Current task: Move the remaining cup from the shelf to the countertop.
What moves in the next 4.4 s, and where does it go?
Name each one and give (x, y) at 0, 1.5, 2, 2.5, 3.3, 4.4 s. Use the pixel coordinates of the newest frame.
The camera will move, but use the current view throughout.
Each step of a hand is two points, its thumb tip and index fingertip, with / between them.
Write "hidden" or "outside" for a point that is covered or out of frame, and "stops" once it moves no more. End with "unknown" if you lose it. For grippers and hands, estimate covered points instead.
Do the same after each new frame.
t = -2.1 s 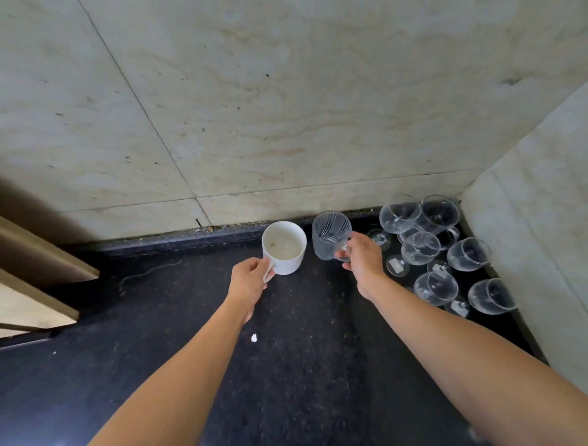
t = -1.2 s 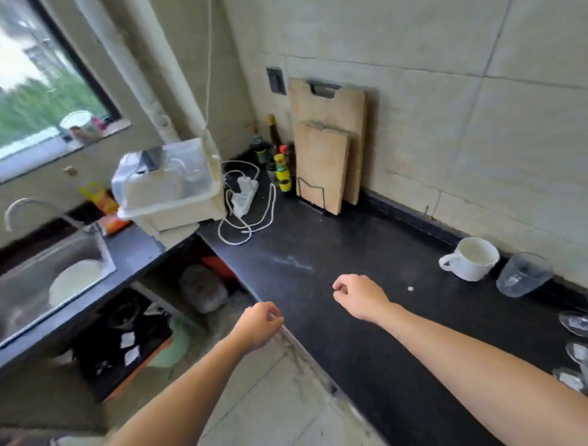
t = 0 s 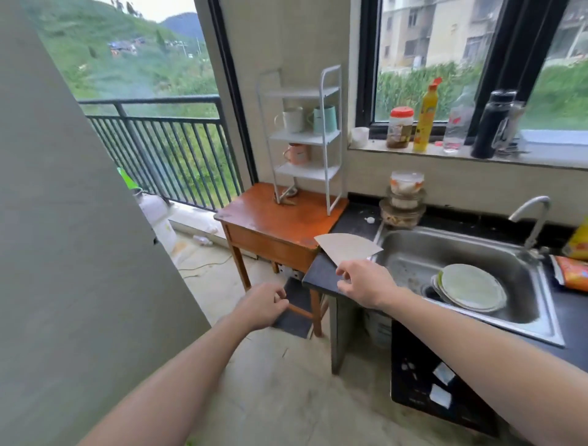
tall white mug: (293, 120) (293, 120) (293, 120) (284, 120) (293, 173) outside
teal mug: (324, 120) (319, 119) (312, 114) (299, 118) (300, 175) hidden
left hand: (288, 298)/(286, 301) (266, 140)/(268, 142) (281, 120)/(279, 109) (280, 120)/(282, 125) (283, 165)/(277, 173) outside
right hand: (337, 281)/(336, 272) (299, 119)/(306, 122) (307, 121)/(306, 121) (310, 118)/(306, 129) (322, 178)/(308, 188) unknown

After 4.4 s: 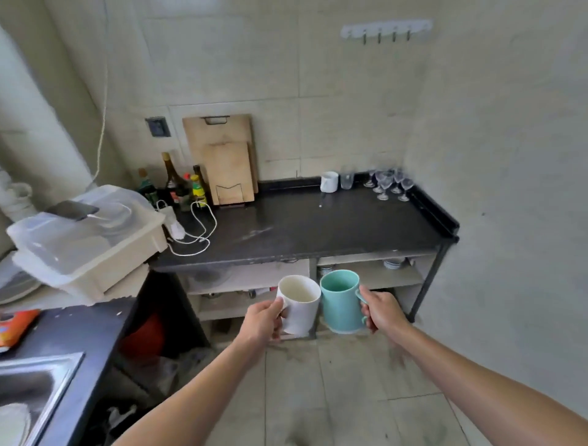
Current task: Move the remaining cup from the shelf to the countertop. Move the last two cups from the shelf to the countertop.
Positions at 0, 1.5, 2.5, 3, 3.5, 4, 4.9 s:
tall white mug: (299, 304) (334, 190) stops
teal mug: (341, 301) (356, 189) stops
left hand: (281, 300)/(286, 318) (329, 188)/(333, 192) (325, 188)/(322, 190) (303, 221)/(302, 224) (297, 396)/(295, 399) outside unknown
right hand: (360, 286)/(366, 309) (362, 184)/(364, 187) (360, 185)/(360, 183) (314, 198)/(310, 202) (274, 322)/(261, 329) outside unknown

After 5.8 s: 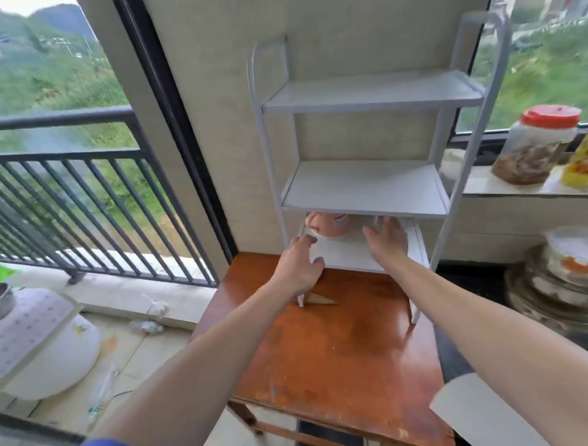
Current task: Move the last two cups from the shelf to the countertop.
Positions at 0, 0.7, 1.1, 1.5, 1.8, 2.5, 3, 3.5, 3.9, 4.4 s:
pink mug: (331, 223) (331, 231) (332, 273) outside outside hidden hidden hidden hidden hidden
patterned glass mug: hidden hidden (381, 271) outside hidden hidden hidden hidden hidden hidden
left hand: (319, 256)/(313, 238) (325, 227)/(324, 236) (321, 266)/(319, 276) (382, 418)/(388, 444) outside unknown
right hand: (367, 228)/(376, 224) (384, 214)/(374, 234) (396, 279)/(388, 299) outside unknown

